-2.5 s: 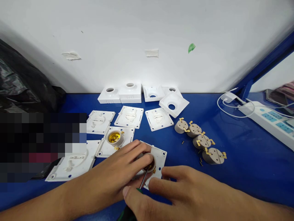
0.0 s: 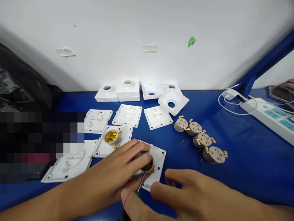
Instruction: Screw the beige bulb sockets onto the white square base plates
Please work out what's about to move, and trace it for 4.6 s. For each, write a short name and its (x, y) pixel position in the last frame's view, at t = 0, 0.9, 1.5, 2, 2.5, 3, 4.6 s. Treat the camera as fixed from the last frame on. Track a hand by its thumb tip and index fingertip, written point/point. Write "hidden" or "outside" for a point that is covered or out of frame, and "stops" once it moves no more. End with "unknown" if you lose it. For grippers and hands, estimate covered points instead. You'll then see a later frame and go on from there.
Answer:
green and black screwdriver: (130, 207) (131, 217) (143, 163) (157, 151) hidden (189, 126) (191, 144)
white square base plate: (152, 166) (152, 164) (147, 178) (147, 177) stops
left hand: (145, 171)/(152, 171) (139, 176)/(153, 175) (149, 179)/(150, 172) (148, 179)/(147, 174) (147, 177)/(148, 169) (148, 176)/(154, 166) (147, 177)/(154, 163)
right hand: outside/(137, 216) outside/(130, 193) unknown

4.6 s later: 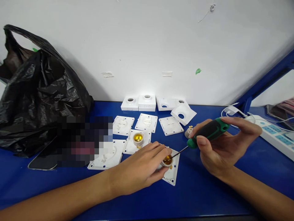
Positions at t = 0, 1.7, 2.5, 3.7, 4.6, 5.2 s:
green and black screwdriver: (206, 134) hidden (200, 158) hidden hidden (179, 153)
beige bulb socket: (167, 161) (166, 170) stops
white square base plate: (169, 168) (169, 174) stops
left hand: (167, 169)/(174, 158) (180, 185)/(163, 167) (182, 189)/(162, 168) (182, 184)/(165, 167) (180, 184)/(164, 167) (179, 179)/(168, 163)

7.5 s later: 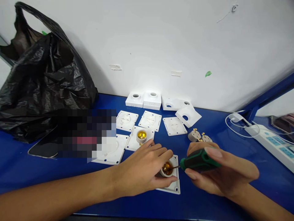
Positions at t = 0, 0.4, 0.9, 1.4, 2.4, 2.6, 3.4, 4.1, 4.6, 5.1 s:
green and black screwdriver: (198, 161) (198, 161) (198, 161) (194, 159) (192, 177) (193, 180) (191, 184) (189, 187) (188, 189) (187, 191)
left hand: (177, 180)/(166, 169) (177, 181)/(167, 168) (178, 181)/(169, 168) (178, 179)/(170, 167) (178, 177)/(170, 168) (177, 177)/(168, 169) (171, 175)/(167, 171) (171, 177)/(167, 171) (172, 174)/(167, 170) (173, 178)/(169, 170)
right hand: (187, 166)/(197, 150) (191, 165)/(208, 144) (190, 166)/(207, 145) (187, 165)/(197, 145) (185, 175)/(181, 181) (185, 177)/(180, 181) unknown

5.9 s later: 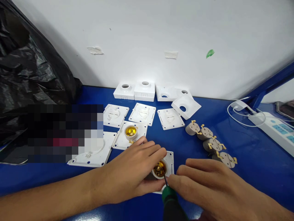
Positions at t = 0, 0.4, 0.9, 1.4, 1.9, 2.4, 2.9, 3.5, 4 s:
green and black screwdriver: (172, 204) (172, 205) (173, 204) (173, 204) (174, 203) (175, 204) (182, 204) (189, 186) (193, 173)
left hand: (167, 179)/(163, 167) (167, 178)/(163, 165) (167, 178)/(163, 165) (167, 177)/(163, 168) (167, 179)/(163, 166) (168, 178)/(163, 166) (168, 178)/(162, 168) (169, 180)/(162, 171) (167, 183)/(158, 177)
right hand: (179, 213)/(172, 200) (186, 206)/(170, 200) (188, 204)/(168, 195) unknown

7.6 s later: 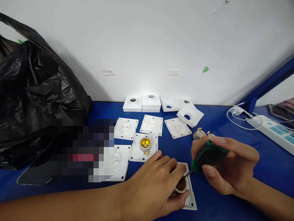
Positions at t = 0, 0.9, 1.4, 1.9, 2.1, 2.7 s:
green and black screwdriver: (207, 156) (194, 146) (194, 146) (193, 146) (191, 144) (189, 143)
beige bulb socket: (181, 185) (183, 190) stops
white square base plate: (185, 190) (187, 197) stops
left hand: (188, 196)/(182, 180) (192, 202)/(180, 183) (192, 203)/(180, 184) stops
right hand: (203, 165)/(219, 142) (189, 151)/(191, 128) (189, 152)/(191, 129) (189, 150)/(190, 127) (187, 148)/(187, 126) (184, 146)/(183, 125)

